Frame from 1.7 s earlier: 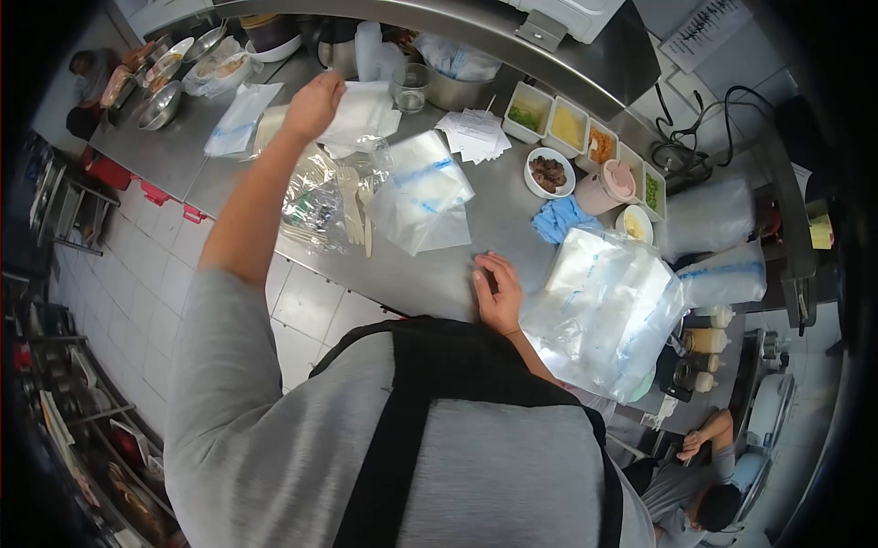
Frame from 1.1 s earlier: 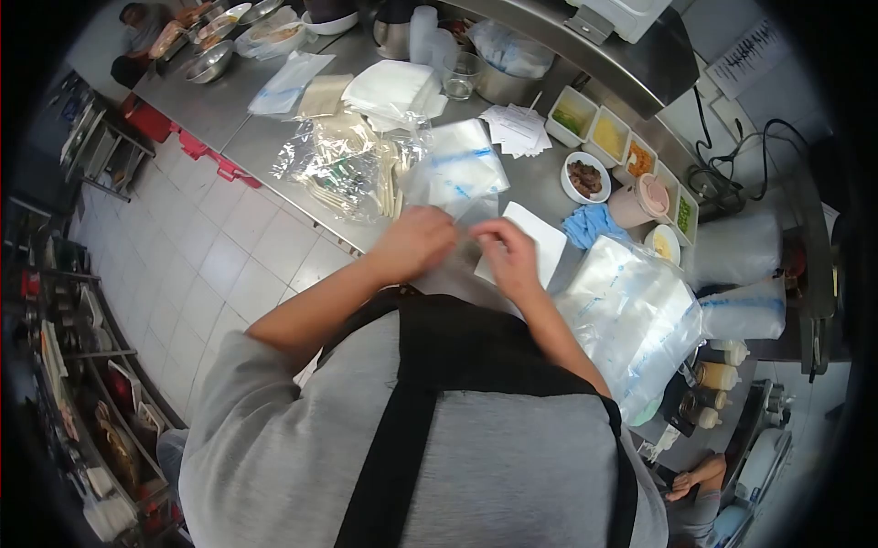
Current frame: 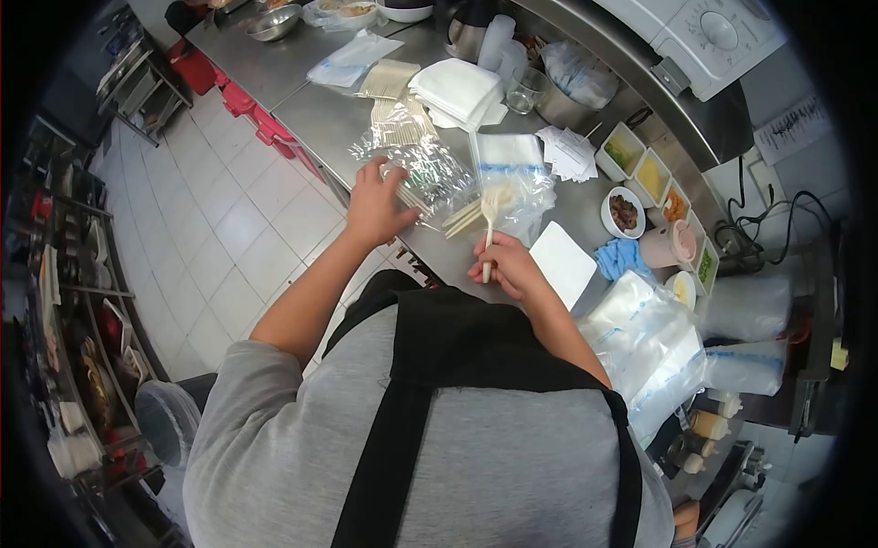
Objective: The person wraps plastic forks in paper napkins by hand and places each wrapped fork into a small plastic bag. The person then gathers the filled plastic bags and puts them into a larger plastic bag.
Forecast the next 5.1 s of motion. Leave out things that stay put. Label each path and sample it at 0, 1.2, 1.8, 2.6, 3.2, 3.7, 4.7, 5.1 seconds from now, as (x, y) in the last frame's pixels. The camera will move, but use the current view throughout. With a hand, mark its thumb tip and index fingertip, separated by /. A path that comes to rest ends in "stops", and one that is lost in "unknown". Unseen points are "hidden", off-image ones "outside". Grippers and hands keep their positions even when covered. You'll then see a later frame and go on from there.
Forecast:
cream plastic fork: (490, 230) (444, 176) (480, 167) (542, 286) (536, 285) (550, 270) (551, 261) (566, 266)
cream plastic spoon: hidden hidden (448, 179) (534, 276) (531, 281) (545, 265) (548, 260) hidden
clear packet of forks: (483, 208) (483, 208) (483, 208) (513, 190) (488, 166) stops
clear packet of spoons: (416, 185) (404, 163) (390, 145) stops
left hand: (414, 210)/(406, 175) (400, 181)/(393, 151) (397, 168)/(385, 134) (485, 226)/(503, 214) (511, 280)/(525, 270) (512, 296)/(517, 291) (519, 284)/(525, 279) (559, 258)/(565, 240)
right hand: (479, 255)/(472, 247) (439, 190)/(444, 189) (480, 200)/(490, 200) (553, 300)/(558, 282) (538, 295)/(548, 276) (557, 290)/(559, 281) (555, 279)/(565, 269) (577, 267)/(584, 268)

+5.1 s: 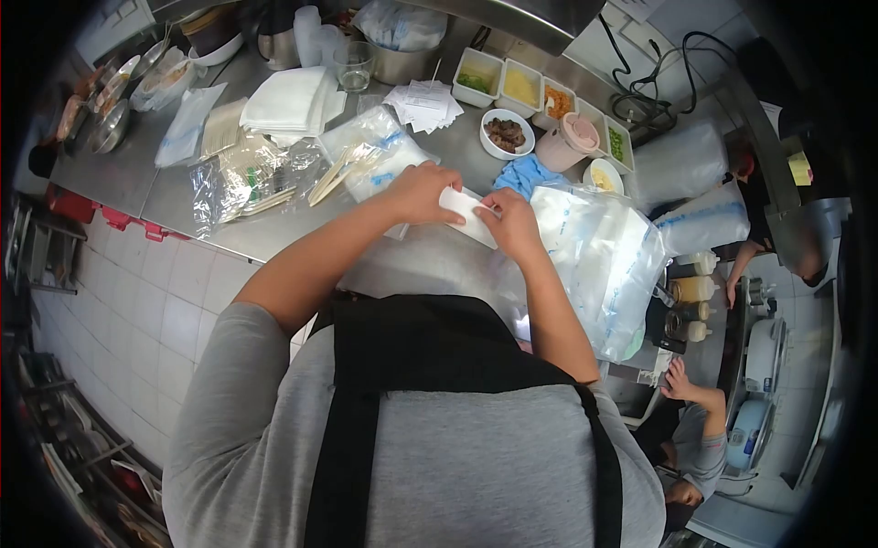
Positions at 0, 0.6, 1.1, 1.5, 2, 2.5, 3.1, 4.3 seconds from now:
white paper napkin: (466, 215) (475, 218) (535, 248) (534, 236) (515, 232) (540, 233) (531, 233) (459, 217)
cream plastic fork: (466, 216) (492, 212) (514, 209) (511, 198) (492, 197) (522, 196) (512, 197) hidden
small clear plastic bag: (390, 185) (390, 185) (390, 185) (390, 185) (415, 186) (452, 171) (404, 198) (382, 234)
left hand: (455, 213)/(453, 192) (464, 202)/(466, 191) (512, 189)/(515, 187) (474, 199)/(477, 182) (403, 184)/(407, 177) (457, 153)/(481, 140) (364, 142)/(363, 118) (445, 223)/(441, 218)
right hand: (478, 211)/(485, 209) (482, 214)/(484, 200) (543, 247)/(550, 241) (542, 236)/(548, 230) (529, 236)/(541, 196) (554, 235)/(565, 206) (543, 233)/(551, 207) (445, 237)/(460, 223)

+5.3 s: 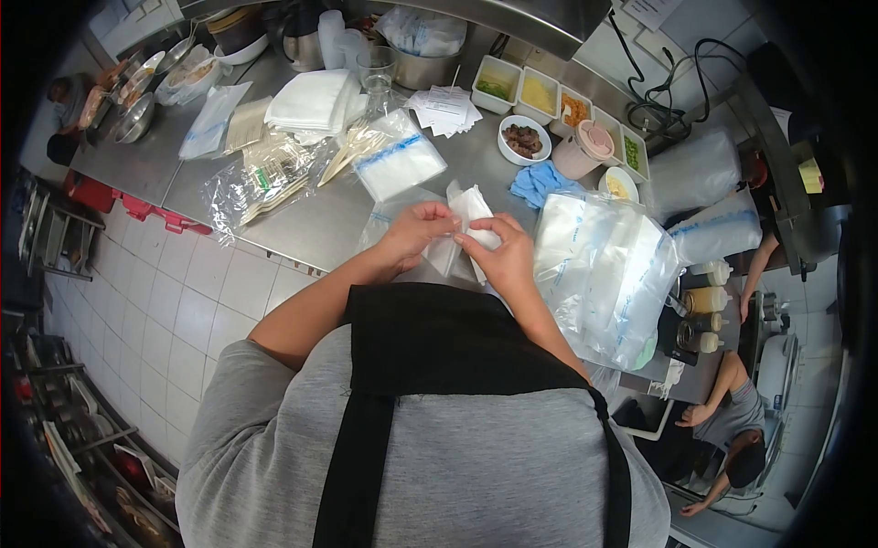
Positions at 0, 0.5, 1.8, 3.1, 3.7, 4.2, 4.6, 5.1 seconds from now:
white paper napkin: (473, 219) (477, 233) (527, 250) (507, 251) (538, 216) (519, 204) (524, 193) (477, 212)
small clear plastic bag: (418, 236) (445, 226) (441, 226) (491, 199) (518, 199) (500, 203) (538, 188) (496, 209)
left hand: (455, 221)/(453, 219) (450, 210)/(436, 204) (483, 224)/(498, 207) (494, 240)/(532, 208) (476, 202)/(523, 161) (501, 243)/(553, 212) (515, 270)/(573, 241) (496, 278)/(548, 258)
right hand: (459, 240)/(476, 226) (481, 229)/(490, 228) (516, 266)/(526, 254) (494, 236)/(508, 206) (535, 243)/(535, 214) (521, 247)/(523, 220) (532, 211)/(541, 178) (485, 230)/(487, 203)

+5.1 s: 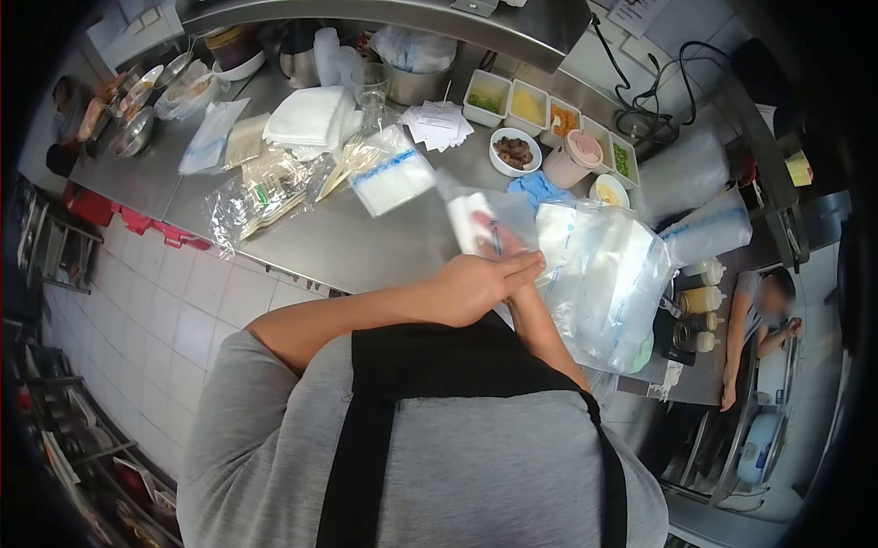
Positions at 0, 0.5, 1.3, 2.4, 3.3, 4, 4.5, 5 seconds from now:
white paper napkin: (471, 223) (436, 227) (427, 265) (410, 259) (487, 231) (520, 233) (512, 234) (512, 234)
small clear plastic bag: (488, 219) (461, 239) (452, 254) (443, 250) (518, 237) (546, 240) (535, 237) (535, 237)
left hand: (490, 286)/(540, 264) (495, 274)/(537, 233) (431, 219)/(432, 210) (410, 223)/(416, 215) (478, 186)/(481, 152) (399, 237)/(403, 229) (303, 182)/(301, 182) (317, 187)/(313, 184)
right hand: (478, 240)/(479, 214) (475, 242)/(454, 245) (453, 284)/(442, 271) (440, 291)/(421, 265) (539, 242)/(536, 218) (491, 240)/(501, 211) (386, 242)/(386, 237) (377, 240)/(375, 235)

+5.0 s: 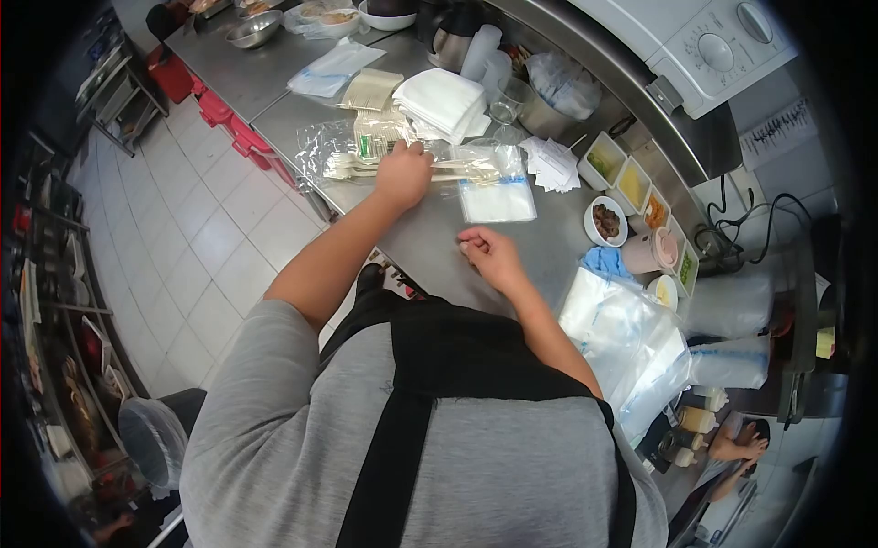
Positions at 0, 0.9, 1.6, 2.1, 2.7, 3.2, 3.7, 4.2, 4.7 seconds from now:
clear packet of spoons: (350, 156) (350, 156) (366, 159) (362, 156) (362, 153) (373, 158) stops
cream plastic fork: hidden hidden (435, 166) (408, 168) (526, 190) (563, 266) (506, 250) stops
cream plastic spoon: hidden hidden hidden (383, 165) (463, 186) (502, 255) stops
left hand: (428, 170)/(425, 165) (373, 185)/(356, 156) (349, 170)/(336, 143) (346, 169)/(335, 142) (345, 167)/(326, 136) (406, 134)/(414, 112) (422, 112)/(428, 105) stops
right hand: (463, 246)/(461, 240) (438, 178)/(436, 182) (448, 181)/(449, 179) (400, 180)/(402, 172) (515, 205)/(514, 213) (561, 286)/(567, 279) (521, 268)/(522, 255) (515, 268)/(516, 255) (513, 273)/(516, 260)

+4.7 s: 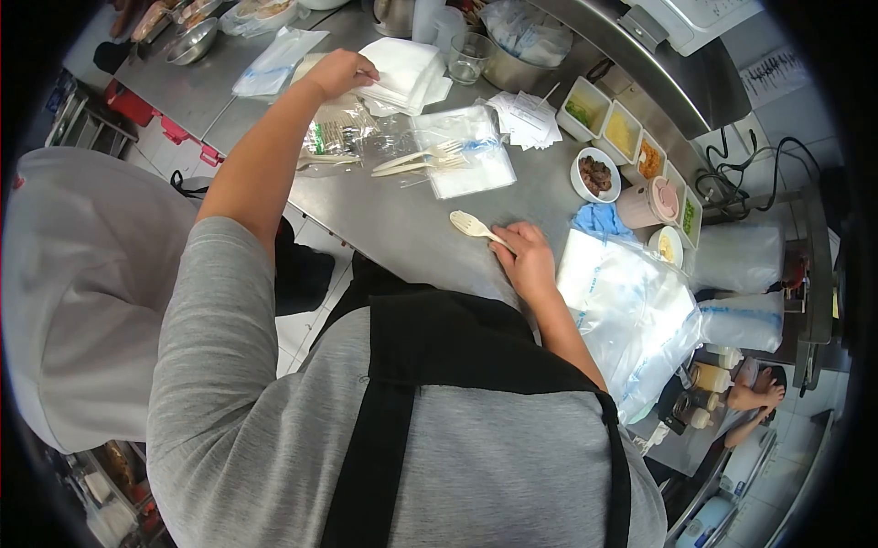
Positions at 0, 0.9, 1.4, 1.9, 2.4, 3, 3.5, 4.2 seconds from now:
clear packet of forks: (420, 159) (420, 159) (420, 159) (420, 159) (420, 159) (466, 81) (472, 143) (472, 143)
stack of small blue-striped bags: (464, 152) (464, 152) (464, 152) (464, 152) (464, 152) (464, 152) (467, 207) (463, 212)
cream plastic fork: (479, 227) (537, 227) (521, 219) hidden hidden hidden hidden hidden
cream plastic spoon: (477, 229) (539, 229) (524, 220) hidden hidden hidden hidden hidden
white paper napkin: (398, 68) (527, 245) (531, 236) (531, 226) (533, 241) (532, 237) (552, 239) (558, 270)
left hand: (369, 83)/(374, 76) (494, 279)/(521, 273) (486, 256)/(507, 248) (519, 202)/(529, 189) (519, 219)/(530, 203) (444, 112)/(461, 97) (485, 275)/(497, 243) (588, 235)/(596, 222)
right hand: (494, 248)/(496, 234) (544, 250)/(551, 238) (527, 254)/(534, 241) (541, 217)/(545, 215) (531, 230)/(537, 220) (542, 236)/(550, 223) (556, 243)/(574, 225) (559, 282)/(557, 276)

